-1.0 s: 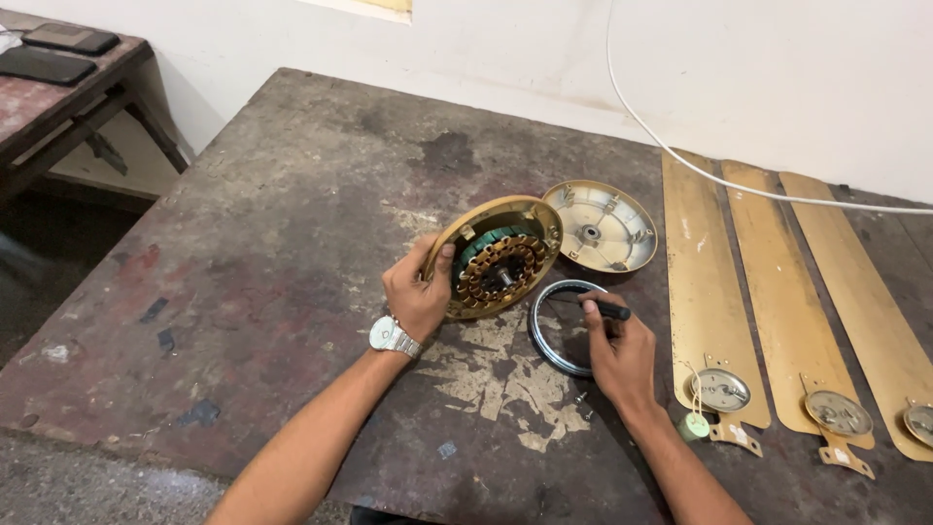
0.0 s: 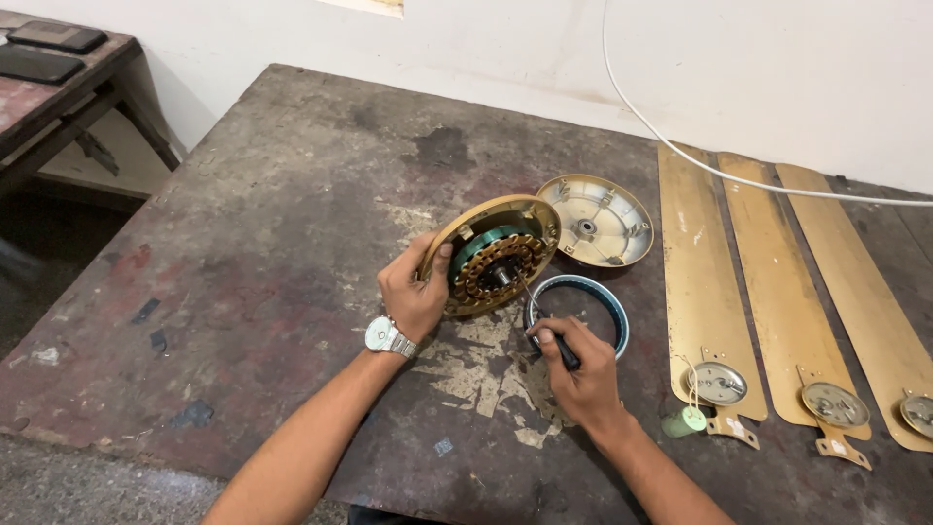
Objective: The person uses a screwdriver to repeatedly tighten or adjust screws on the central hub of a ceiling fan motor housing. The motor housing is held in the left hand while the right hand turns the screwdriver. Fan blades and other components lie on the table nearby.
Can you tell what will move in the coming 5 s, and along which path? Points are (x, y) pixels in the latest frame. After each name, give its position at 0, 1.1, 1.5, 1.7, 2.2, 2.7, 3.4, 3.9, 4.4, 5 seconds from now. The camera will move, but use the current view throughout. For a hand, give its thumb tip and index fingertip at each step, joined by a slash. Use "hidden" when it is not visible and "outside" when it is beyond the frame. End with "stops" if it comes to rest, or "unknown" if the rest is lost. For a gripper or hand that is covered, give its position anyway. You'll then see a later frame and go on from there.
black-handled screwdriver: (548, 334) (544, 315) (548, 323) (545, 329) (543, 331) (546, 329) (543, 330) (569, 335) (559, 348) (545, 358)
right hand: (540, 332)/(537, 327) (542, 332)/(533, 323) (542, 331)/(529, 321) (535, 338)/(519, 331) (534, 335)/(520, 331) (536, 333)/(525, 332) (532, 331)/(524, 332) (576, 352)/(561, 350) (567, 367)/(555, 363) (551, 376)/(539, 372)

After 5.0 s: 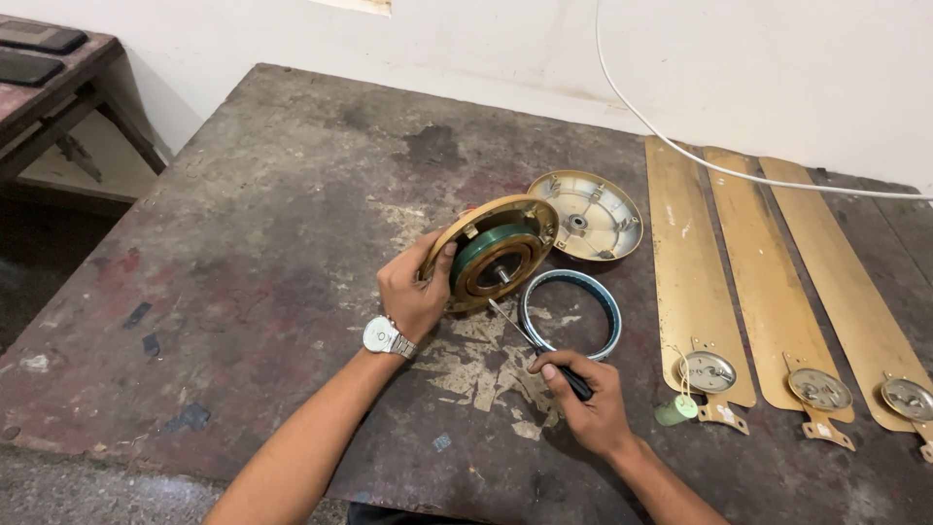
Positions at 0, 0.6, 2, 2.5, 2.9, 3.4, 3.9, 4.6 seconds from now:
gold fan motor housing with copper coils: (491, 255) (483, 244) (482, 241) (438, 231) (399, 218) stops
black-handled screwdriver: (541, 351) (533, 357) (530, 346) (549, 323) stops
left hand: (452, 243)/(444, 228) (433, 228)/(432, 214) (415, 213)/(436, 210) (369, 194)/(394, 196) (328, 183)/(354, 185) (324, 181)/(350, 185) (323, 177)/(340, 187) (326, 178)/(349, 191)
right hand: (548, 369)/(535, 365) (537, 372)/(526, 371) (537, 365)/(533, 335) (557, 342)/(558, 308) (554, 341)/(553, 312) (555, 343)/(550, 315) stops

